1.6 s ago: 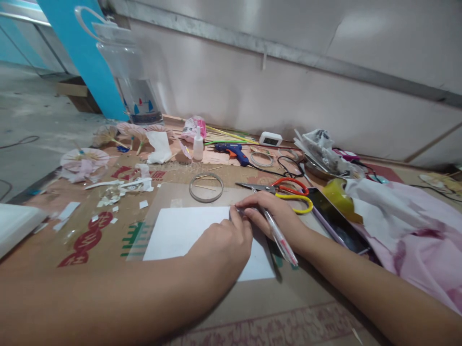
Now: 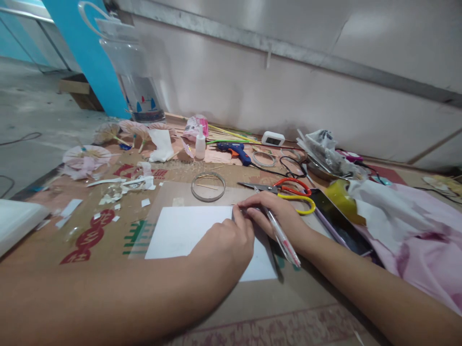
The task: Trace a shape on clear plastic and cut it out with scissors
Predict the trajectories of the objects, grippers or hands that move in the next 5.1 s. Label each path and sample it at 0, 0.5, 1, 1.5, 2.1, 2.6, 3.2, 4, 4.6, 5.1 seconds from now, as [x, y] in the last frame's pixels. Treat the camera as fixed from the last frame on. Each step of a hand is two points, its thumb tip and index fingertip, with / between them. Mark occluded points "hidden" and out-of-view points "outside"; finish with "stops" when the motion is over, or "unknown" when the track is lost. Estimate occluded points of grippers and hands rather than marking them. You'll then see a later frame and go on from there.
clear pen with red markings: [282, 236] [283, 237] [283, 237] [283, 237] [283, 237] [283, 237] [286, 232] [285, 218] [283, 214] [279, 214]
right hand: [249, 210]/[242, 208] [248, 211]/[242, 209] [249, 211]/[242, 208] [249, 211]/[242, 208] [249, 211]/[242, 208] [249, 210]/[242, 208] [252, 203]/[247, 199] [253, 205]/[258, 205] [253, 204]/[260, 209] [248, 206]/[257, 209]

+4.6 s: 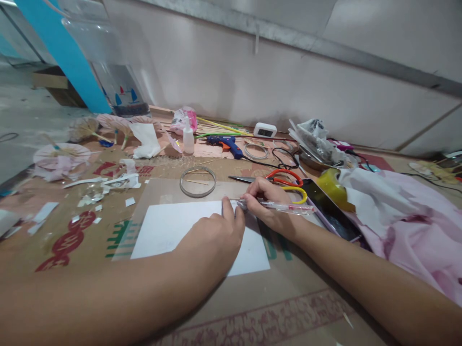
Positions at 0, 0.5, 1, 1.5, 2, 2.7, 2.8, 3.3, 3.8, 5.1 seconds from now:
clear pen with red markings: [274, 206] [270, 206] [270, 206] [269, 205] [269, 206] [285, 202] [285, 201] [282, 200] [280, 200] [278, 201]
right hand: [244, 197]/[252, 202] [239, 200]/[248, 202] [240, 199]/[247, 202] [239, 199]/[247, 202] [239, 200]/[247, 202] [251, 186]/[254, 193] [252, 185]/[255, 193] [250, 188]/[257, 199] stops

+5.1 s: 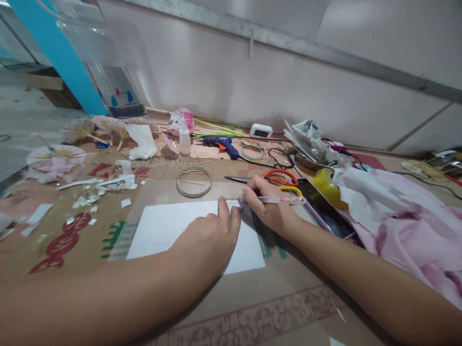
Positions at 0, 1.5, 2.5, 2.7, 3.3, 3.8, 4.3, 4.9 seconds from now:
small clear triangle ruler: [234, 206] [228, 214] stops
left hand: [221, 231]/[234, 209] [183, 165]/[181, 166] [188, 178]/[190, 183] [187, 179]/[188, 183] [191, 173]/[186, 174] [192, 169]/[191, 174] [194, 167]/[196, 171] [191, 155]/[193, 157]
right hand: [244, 189]/[250, 199] [250, 180]/[251, 188] [249, 184]/[250, 191] [247, 184]/[248, 190] [247, 186]/[246, 192] [245, 189]/[245, 193] [244, 190]/[243, 195] [243, 191]/[243, 196]

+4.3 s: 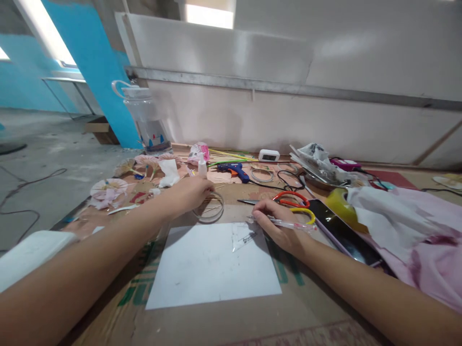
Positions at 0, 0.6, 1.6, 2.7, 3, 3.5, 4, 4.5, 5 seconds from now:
clear pen with red markings: [284, 224] [283, 225] [283, 225] [283, 232] [284, 230] [284, 232] [281, 229] [271, 234] [283, 237]
small clear triangle ruler: [240, 235] [240, 235] [240, 235] [240, 235] [240, 235] [240, 235] [251, 232] [252, 234] [249, 229]
left hand: [210, 192]/[212, 195] [207, 182]/[209, 183] [210, 204]/[208, 208] [241, 216]/[236, 213] [237, 212]/[231, 218] [237, 211]/[231, 216] [240, 240]/[238, 242] [241, 259]/[249, 240] [240, 260]/[247, 242]
right hand: [255, 213]/[255, 217] [255, 214]/[254, 219] [254, 215]/[253, 219] [255, 211]/[254, 215] [255, 210]/[256, 210] [257, 207]/[258, 211] [257, 208]/[258, 211] [251, 218]/[251, 219] [252, 213]/[246, 210]

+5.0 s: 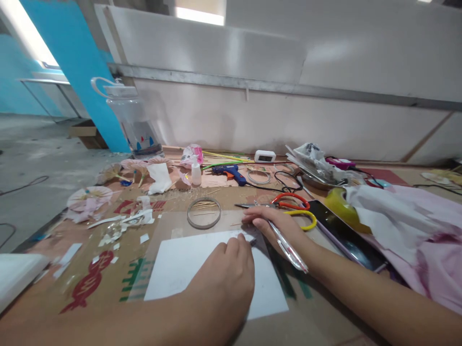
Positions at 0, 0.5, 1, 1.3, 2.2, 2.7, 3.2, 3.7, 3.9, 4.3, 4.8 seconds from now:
clear pen with red markings: [286, 245] [287, 253] [287, 256] [287, 256] [287, 258] [286, 258] stops
small clear triangle ruler: [249, 237] [245, 239] [243, 239] stops
right hand: [252, 219]/[244, 216] [248, 227]/[242, 224] [248, 227]/[243, 226] [249, 228]/[244, 226] [247, 232]/[243, 235] [248, 230]/[244, 233] [247, 230]/[242, 233] [246, 231]/[242, 234] [246, 231]/[242, 234] [246, 232]/[241, 235] [246, 235]/[239, 236]

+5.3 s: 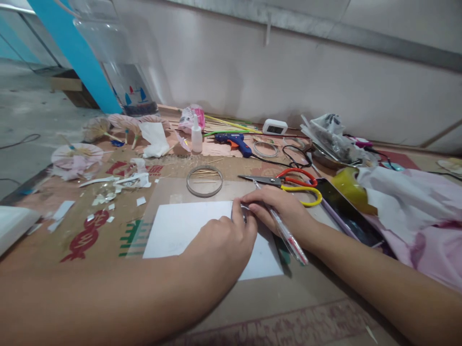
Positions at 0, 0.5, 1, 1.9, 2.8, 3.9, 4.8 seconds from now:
clear pen with red markings: [287, 235] [286, 234] [287, 234] [288, 235] [289, 235] [288, 234] [293, 222]
right hand: [249, 207]/[241, 205] [249, 207]/[241, 205] [249, 207]/[242, 205] [250, 207]/[242, 204] [249, 206]/[242, 207] [250, 206]/[242, 205] [257, 205]/[259, 200]

